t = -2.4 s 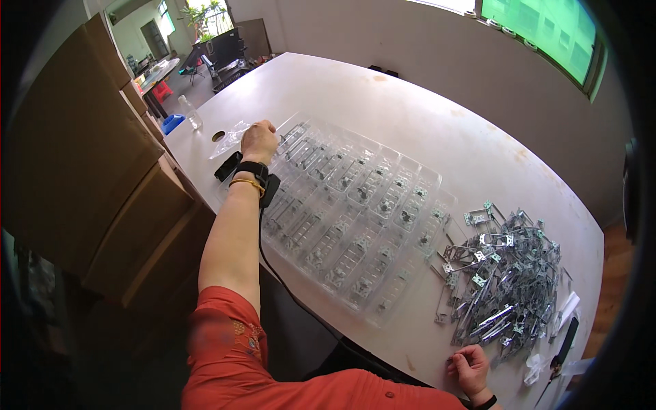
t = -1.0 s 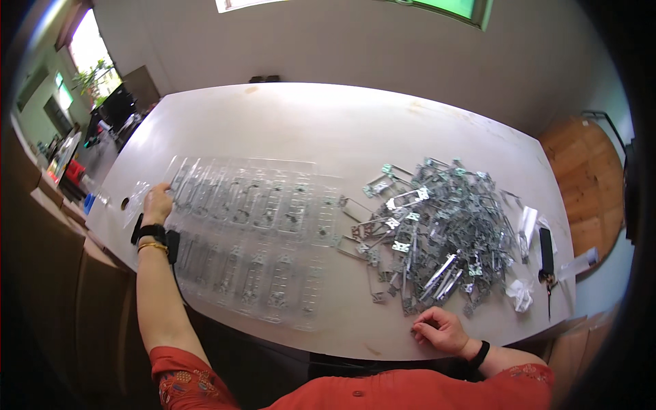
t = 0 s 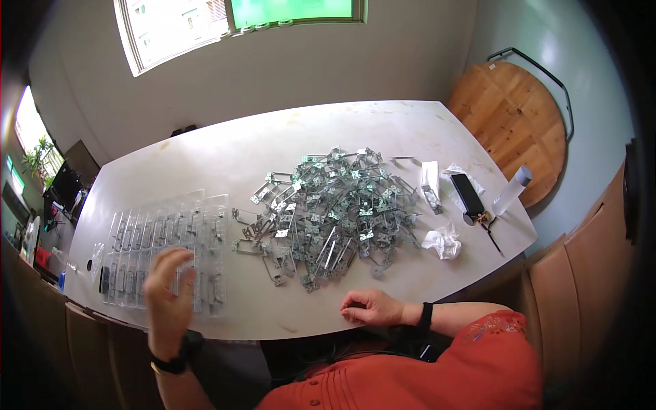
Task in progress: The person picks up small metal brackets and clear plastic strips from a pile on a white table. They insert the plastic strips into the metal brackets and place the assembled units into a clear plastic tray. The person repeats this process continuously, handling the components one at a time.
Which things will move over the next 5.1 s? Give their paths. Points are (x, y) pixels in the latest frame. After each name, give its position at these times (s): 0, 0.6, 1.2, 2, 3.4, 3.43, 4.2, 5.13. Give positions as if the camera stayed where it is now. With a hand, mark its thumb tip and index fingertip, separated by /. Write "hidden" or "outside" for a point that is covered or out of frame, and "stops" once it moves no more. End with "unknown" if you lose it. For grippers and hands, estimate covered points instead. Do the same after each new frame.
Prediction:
rectangular metal bracket: hidden hidden (263, 231) (263, 231) (286, 291) (286, 292) (277, 297) (262, 308)
left hand: (190, 272)/(188, 257) (282, 303)/(281, 292) (276, 256)/(265, 247) (263, 240)/(263, 232) (287, 305)/(286, 299) (286, 305)/(285, 299) (285, 303)/(276, 289) (374, 375)/(374, 364)
right hand: (344, 312)/(344, 312) (400, 288)/(401, 287) (401, 289)/(402, 287) (401, 290)/(402, 287) (406, 275)/(409, 274) (406, 274)/(409, 273) (407, 267)/(411, 266) (416, 261)/(417, 260)

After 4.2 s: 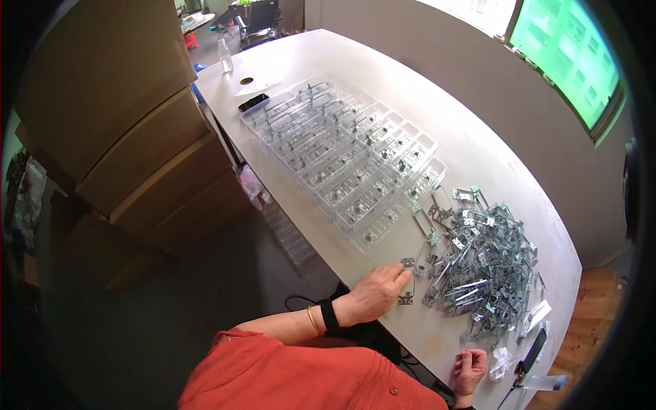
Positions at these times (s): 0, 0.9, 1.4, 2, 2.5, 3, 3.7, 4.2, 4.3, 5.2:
rectangular metal bracket: (407, 281) (402, 283) (402, 283) (402, 283) (407, 277) (400, 280) (404, 305) (406, 310) (408, 312) (422, 318)
small metal screw: hidden hidden hidden hidden (456, 358) (455, 358) (432, 350) (430, 345) (431, 343) (440, 330)
left hand: (400, 288)/(408, 273) outside/(517, 407) unknown
right hand: (468, 352)/(469, 354) (473, 354)/(474, 354) (474, 353)/(474, 352) (473, 355)/(473, 355) (464, 355)/(466, 355) (462, 356)/(464, 355) (437, 351)/(439, 349) (434, 345)/(437, 344) (435, 344)/(438, 342) (443, 333)/(446, 330)

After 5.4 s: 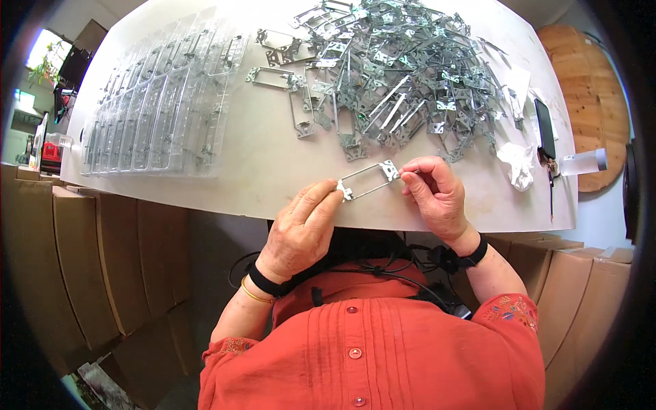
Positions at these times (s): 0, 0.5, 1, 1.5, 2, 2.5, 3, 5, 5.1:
left hand: (326, 211)/(339, 194) (347, 206)/(346, 190) (346, 209)/(350, 185) (347, 209)/(351, 183) (347, 210)/(350, 182) (347, 209)/(350, 181) (341, 205)/(341, 175) (354, 203)/(350, 173) (353, 203)/(349, 174)

